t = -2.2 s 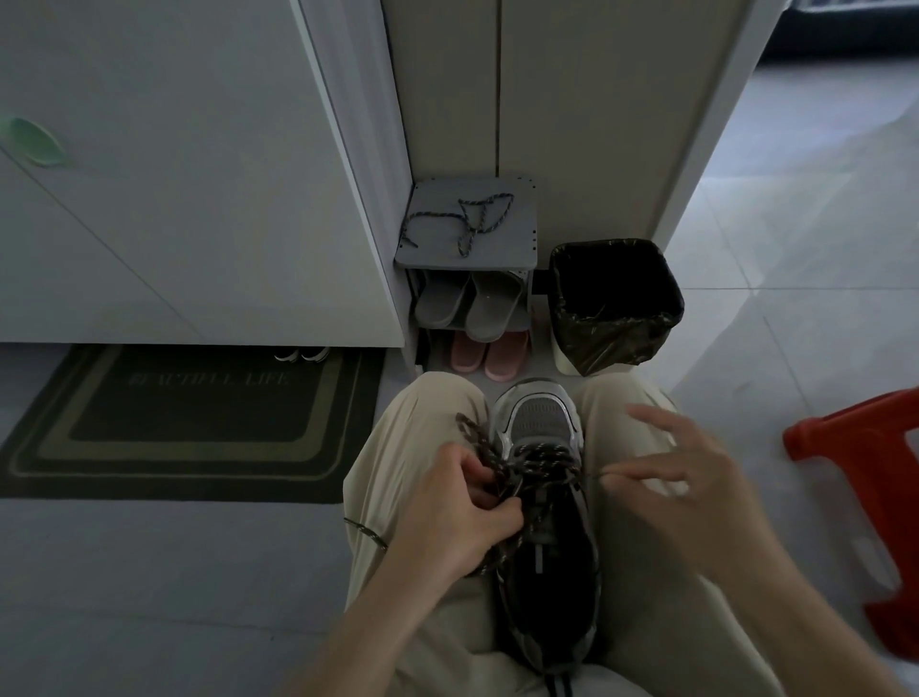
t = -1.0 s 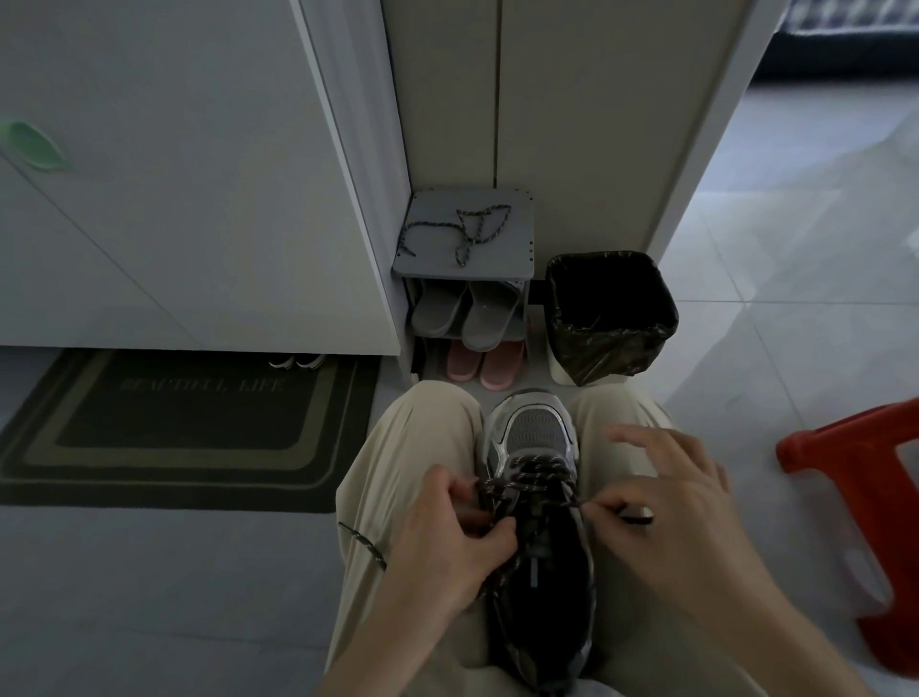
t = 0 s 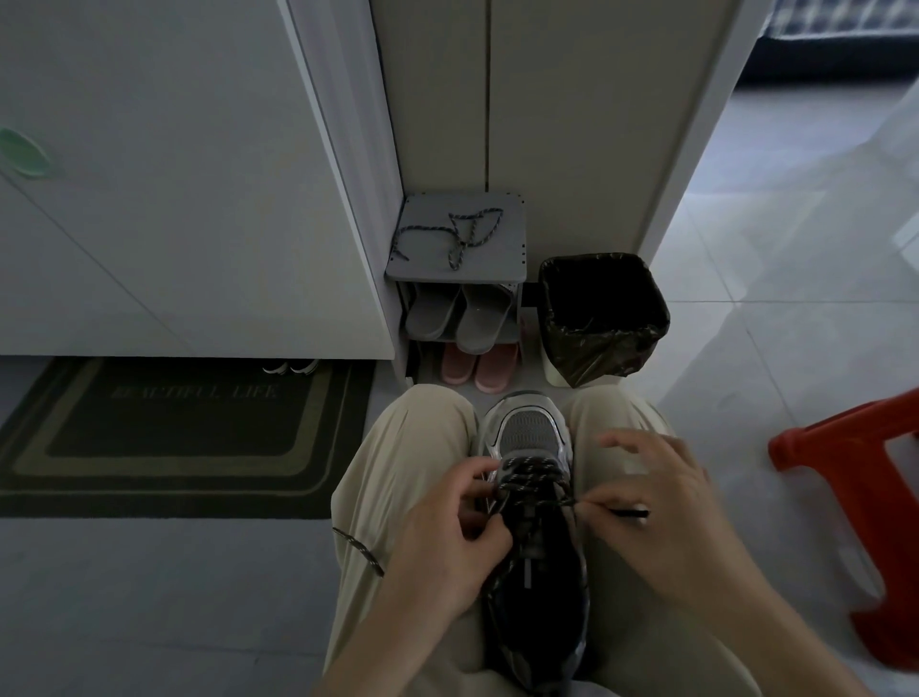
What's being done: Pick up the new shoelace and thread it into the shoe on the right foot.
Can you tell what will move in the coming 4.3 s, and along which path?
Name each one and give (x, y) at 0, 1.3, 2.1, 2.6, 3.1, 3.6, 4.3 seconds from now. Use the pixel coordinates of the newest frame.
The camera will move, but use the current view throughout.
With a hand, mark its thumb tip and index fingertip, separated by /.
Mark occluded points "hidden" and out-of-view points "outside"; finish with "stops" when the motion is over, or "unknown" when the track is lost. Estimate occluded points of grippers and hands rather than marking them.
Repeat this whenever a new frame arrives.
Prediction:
gray and black sneaker: (533, 536) (546, 495) (539, 512) (549, 536) (549, 535) (536, 534) (536, 539)
dark speckled shoelace: (526, 484) (585, 483) (543, 495) (545, 485) (541, 484) (535, 488) (528, 492)
left hand: (502, 520)/(508, 467) (620, 525)/(594, 504) (611, 570)/(591, 548) (564, 547)/(559, 524) (571, 528)/(563, 516) (487, 521)/(492, 533) (500, 498)/(493, 470)
right hand: (576, 506)/(577, 509) (645, 456)/(641, 459) (637, 515)/(622, 479) (605, 530)/(594, 526) (571, 514)/(564, 515) (569, 546)/(581, 453) (554, 547)/(582, 482)

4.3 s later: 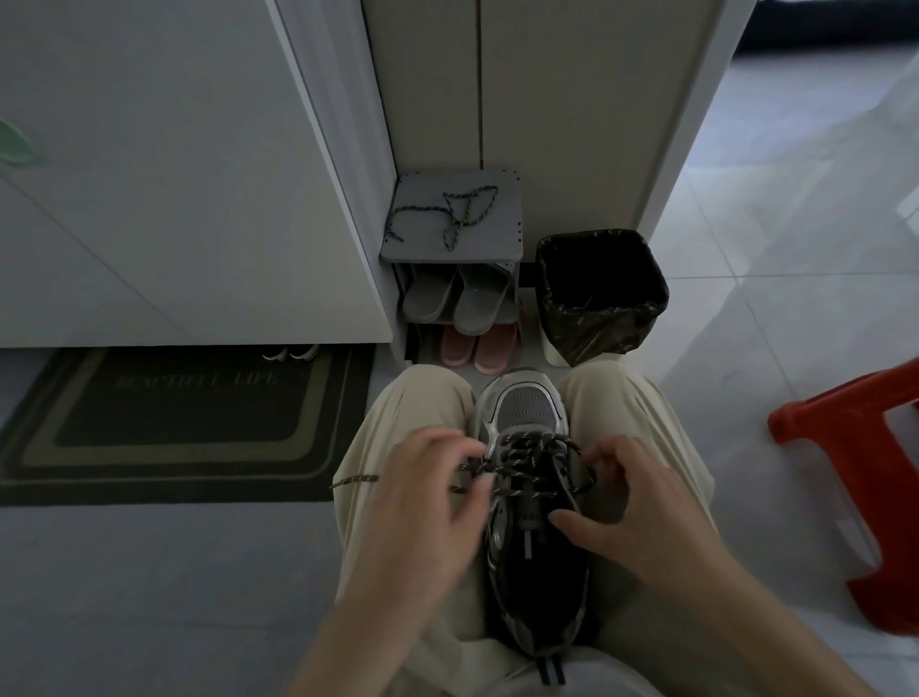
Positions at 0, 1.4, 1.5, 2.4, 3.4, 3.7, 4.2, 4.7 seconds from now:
dark speckled shoelace: (523, 466) (518, 465) (507, 463) (498, 459) (502, 453) (506, 456) (523, 467) (502, 462)
left hand: (494, 472)/(488, 445) (467, 466)/(471, 435) (470, 455)/(484, 451) (461, 459)/(464, 458) (505, 485)/(505, 476) (527, 517)/(500, 478) (506, 508)/(483, 462) (515, 516)/(489, 457)
right hand: (549, 519)/(577, 455) (533, 491)/(530, 433) (517, 469)/(513, 441) (478, 353)/(478, 363) (518, 512)/(508, 501) (511, 497)/(508, 489) (645, 490)/(646, 482) (517, 503)/(512, 507)

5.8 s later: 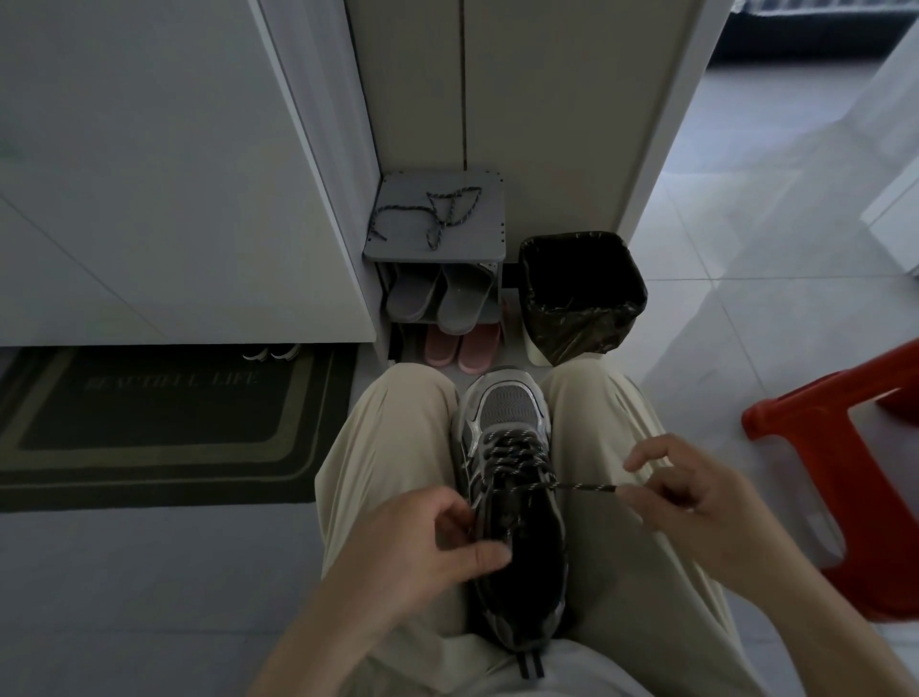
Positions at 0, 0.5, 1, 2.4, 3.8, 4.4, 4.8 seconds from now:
dark speckled shoelace: (515, 466) (516, 467) (531, 456) (520, 468) (486, 467) (485, 456) (489, 458)
left hand: (515, 552)/(482, 527) (450, 514)/(443, 516) (540, 511)/(541, 507) (511, 528)/(501, 535) (450, 519)/(452, 516) (457, 478)/(464, 472) (466, 482)/(469, 473)
right hand: (615, 495)/(621, 486) (694, 458)/(658, 439) (656, 452)/(622, 454) (537, 540)/(552, 432) (480, 451)/(480, 450) (498, 471)/(510, 468) (502, 521)/(499, 507)

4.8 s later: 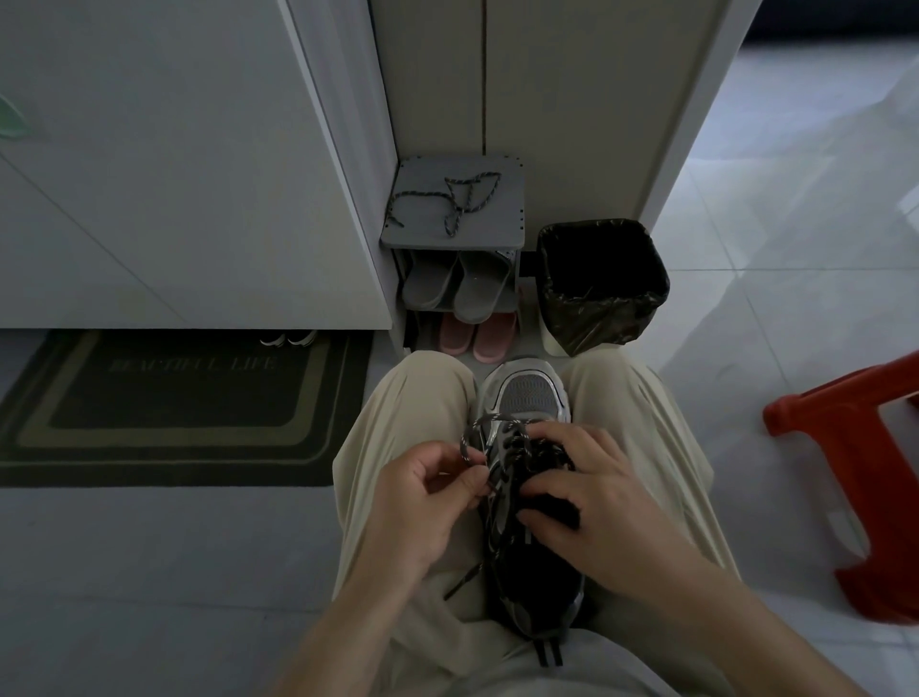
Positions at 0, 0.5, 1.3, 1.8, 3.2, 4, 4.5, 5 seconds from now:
gray and black sneaker: (527, 499) (528, 501) (533, 498) (526, 499) (524, 481) (477, 470) (475, 470) (480, 455)
gray and black sneaker: hidden hidden hidden hidden hidden (543, 467) (544, 483) (525, 389)
dark speckled shoelace: (508, 448) (511, 452) (526, 453) (517, 455) (521, 441) (475, 448) (473, 452) hidden
left hand: (484, 472)/(487, 463) (502, 486)/(499, 475) (510, 510)/(486, 457) (505, 510)/(482, 458) (494, 472)/(488, 469) (461, 458)/(465, 464) (468, 461)/(468, 459) (514, 371)/(504, 373)
right hand: (520, 511)/(517, 498) (517, 505)/(511, 496) (573, 506)/(562, 472) (528, 495)/(520, 492) (549, 489)/(545, 426) (553, 469)/(570, 465) (563, 465)/(565, 471) (556, 381)/(552, 389)

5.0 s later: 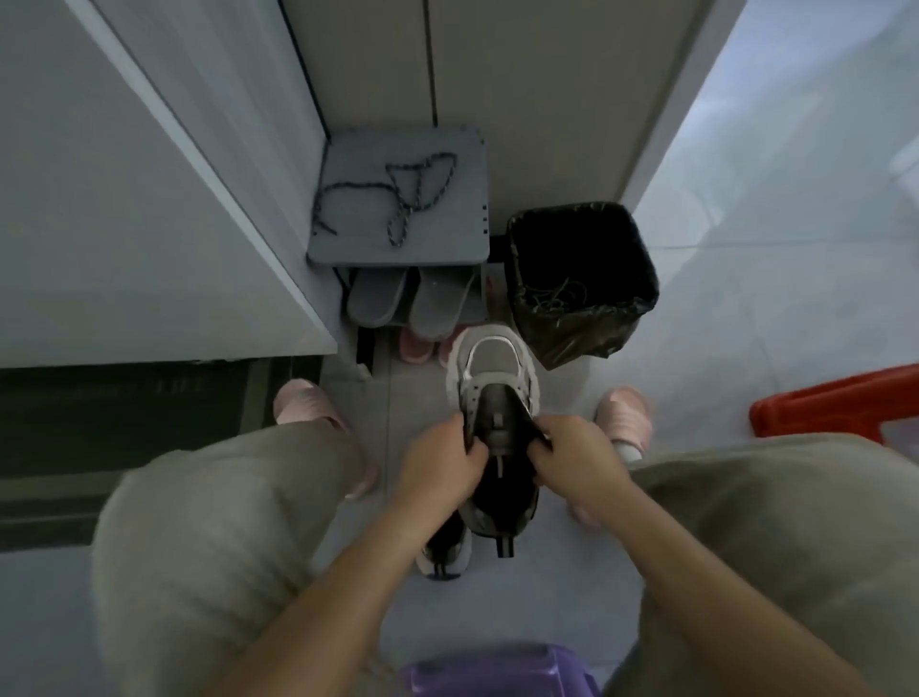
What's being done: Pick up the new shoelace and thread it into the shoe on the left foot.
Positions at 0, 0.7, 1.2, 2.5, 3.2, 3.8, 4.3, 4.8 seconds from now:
gray and black sneaker: (497, 431) (489, 464) (479, 448) (479, 448) (479, 448) (479, 448) (497, 443) (499, 445)
dark speckled shoelace: (395, 193) (395, 193) (395, 193) (424, 125) (367, 78) (476, 302) (494, 292) (490, 291)
left hand: (483, 433)/(471, 431) (450, 489)/(444, 530) (369, 285)/(373, 304) outside/(514, 6) (243, 17)/(284, 57) (413, 341)/(421, 318) (496, 404)/(491, 372) (490, 382)/(487, 374)
right hand: (534, 444)/(528, 451) (548, 499)/(563, 548) (555, 318)/(560, 358) (534, 84)/(560, 1) (641, 267)/(660, 297) (526, 370)/(525, 375) (516, 356)/(516, 365) (484, 383)/(507, 371)

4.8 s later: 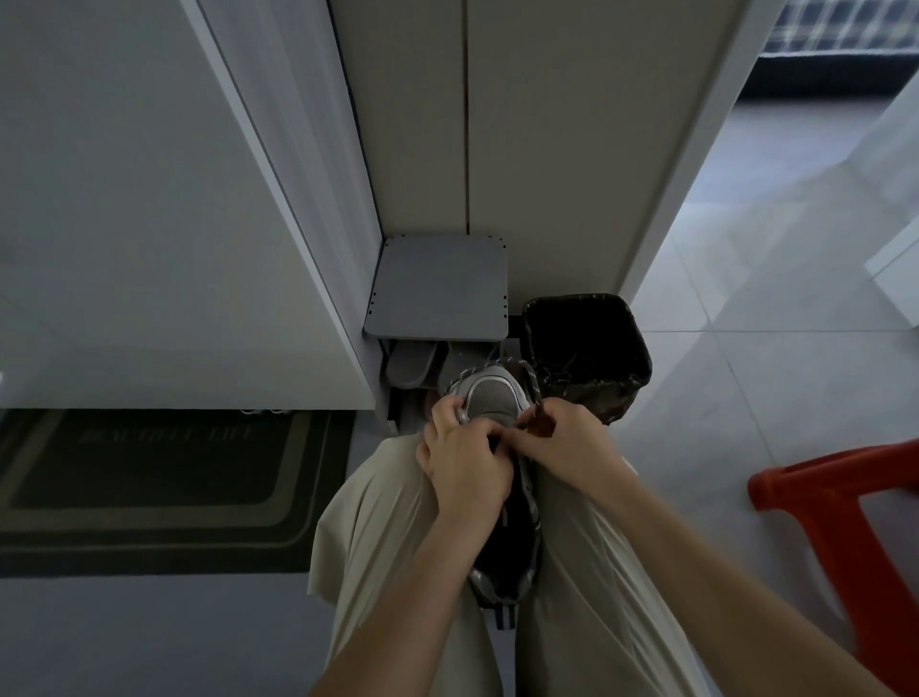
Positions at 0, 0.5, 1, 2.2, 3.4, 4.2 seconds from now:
gray and black sneaker: (513, 486) (496, 489) (509, 489) (493, 486) stops
dark speckled shoelace: (510, 365) (491, 391) (490, 381) (442, 448) (450, 266) (452, 418)
left hand: (508, 433)/(505, 427) (474, 507)/(474, 516) (507, 461)/(492, 436) (224, 515)/(231, 524) (378, 398)/(391, 405) (444, 405)/(453, 397)
right hand: (503, 433)/(520, 426) (521, 459)/(526, 435) (495, 413)/(514, 418) (490, 323)/(486, 318) (494, 188)/(486, 177) (468, 420)/(476, 421)

